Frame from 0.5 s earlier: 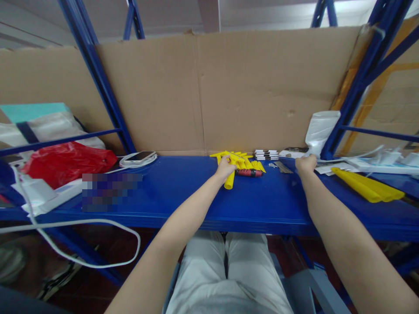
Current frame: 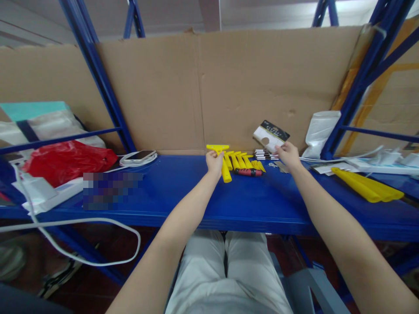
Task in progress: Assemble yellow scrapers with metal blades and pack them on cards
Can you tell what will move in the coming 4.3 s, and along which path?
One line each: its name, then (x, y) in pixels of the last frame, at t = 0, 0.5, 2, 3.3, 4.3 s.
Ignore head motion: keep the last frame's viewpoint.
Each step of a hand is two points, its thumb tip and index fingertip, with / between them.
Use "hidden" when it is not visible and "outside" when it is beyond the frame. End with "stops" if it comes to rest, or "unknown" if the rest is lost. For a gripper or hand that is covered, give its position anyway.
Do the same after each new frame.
yellow scraper: (223, 163) hidden (251, 173) (254, 172) (264, 170)
black and white packaging card: (271, 137) (247, 155) (244, 147) (237, 161) (252, 142)
right hand: (273, 146)/(277, 147) (256, 154)/(260, 155) (252, 148)/(255, 150) (245, 162)/(246, 156) (255, 159)/(247, 152)

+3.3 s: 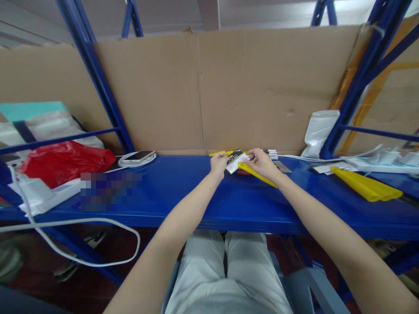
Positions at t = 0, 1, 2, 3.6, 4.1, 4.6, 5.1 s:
yellow scraper: (253, 172) (263, 170) (358, 182) hidden hidden (348, 183) (348, 183)
black and white packaging card: (236, 161) (251, 142) (328, 167) hidden hidden (318, 167) (318, 167)
left hand: (231, 158)/(228, 154) (224, 152)/(222, 150) (227, 157)/(220, 151) (229, 158)/(224, 152) (228, 158)/(224, 152) (229, 158)/(224, 152) (224, 160)/(225, 154)
right hand: (244, 162)/(245, 156) (254, 158)/(246, 151) (365, 169)/(354, 172) unknown

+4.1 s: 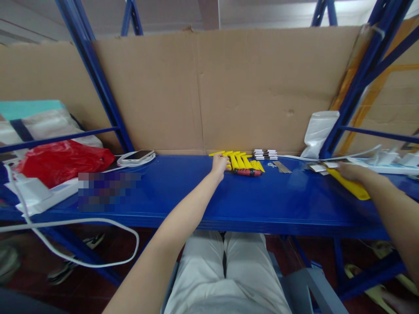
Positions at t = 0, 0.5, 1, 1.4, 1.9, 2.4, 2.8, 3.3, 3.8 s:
yellow scraper handle: hidden hidden hidden (225, 158) (225, 158) (224, 157) (226, 146) (252, 152) (251, 157)
left hand: (228, 158)/(223, 152) (228, 158)/(224, 152) (223, 160)/(224, 154) (231, 168)/(230, 163) (233, 168)/(232, 168) (227, 163)/(228, 160) (223, 154)/(227, 149) (247, 159)/(254, 157) (245, 170)/(248, 155)

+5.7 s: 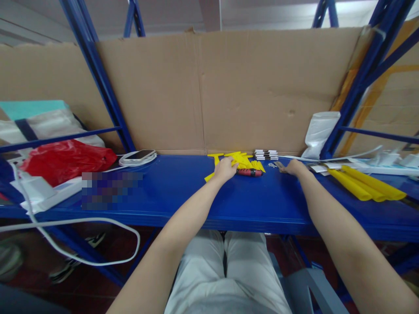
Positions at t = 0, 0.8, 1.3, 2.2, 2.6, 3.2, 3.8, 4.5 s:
yellow scraper handle: (224, 169) (224, 169) (227, 168) (231, 168) (232, 169) (232, 170) (234, 171) (227, 168)
metal scraper blade: (280, 166) (282, 164) (250, 153) (252, 156) (252, 160) (253, 161) (258, 164) (246, 159)
left hand: (236, 163)/(234, 162) (237, 164)/(235, 163) (240, 164)/(238, 160) (243, 166)/(242, 161) (244, 168)/(244, 163) (245, 168)/(252, 159) (249, 170)/(255, 160) (239, 166)/(246, 158)
right hand: (279, 170)/(285, 168) (279, 162)/(283, 167) (251, 158)/(257, 160) (247, 164)/(253, 161) (248, 169)/(252, 169) (251, 164)/(254, 165) (250, 155)/(255, 160) (244, 161)/(249, 164)

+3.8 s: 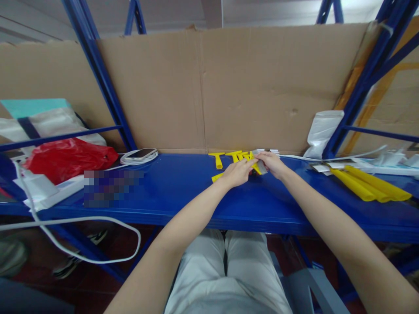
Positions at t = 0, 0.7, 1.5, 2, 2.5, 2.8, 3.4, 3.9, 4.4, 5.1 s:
metal scraper blade: (260, 163) (247, 158) (247, 159) (248, 160) (248, 160) (248, 160) (252, 163) hidden hidden hidden
yellow scraper clamp plate: hidden hidden (264, 164) (263, 164) (265, 159) (273, 158) (261, 156) (255, 163) (255, 165) (251, 159)
left hand: (251, 169)/(257, 159) (241, 165)/(247, 157) (240, 165)/(245, 158) (241, 165)/(245, 159) (241, 165)/(246, 158) (241, 166)/(245, 157) (244, 167)/(246, 156) (248, 169)/(248, 161) (248, 169)/(251, 161) (244, 164)/(248, 159)
right hand: (252, 155)/(257, 159) (245, 160)/(251, 163) (263, 168)/(267, 169) (265, 169)/(265, 168) (273, 158)/(272, 158) (279, 150)/(278, 151) (259, 153)/(259, 153) (249, 155)/(258, 160) (249, 157)/(257, 161) (247, 158)/(254, 163)

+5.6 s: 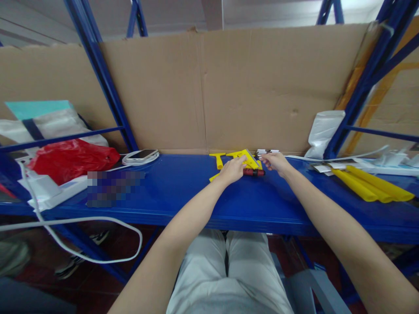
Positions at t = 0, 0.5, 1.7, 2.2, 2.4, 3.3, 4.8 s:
yellow scraper clamp plate: (251, 160) (251, 160) (254, 165) (258, 169) (258, 169) (253, 161) (252, 163)
left hand: (244, 165)/(247, 161) (244, 165)/(247, 161) (247, 169)/(250, 165) (251, 171)/(254, 168) (251, 171)/(254, 168) (247, 166)/(248, 155) (243, 169)/(247, 159)

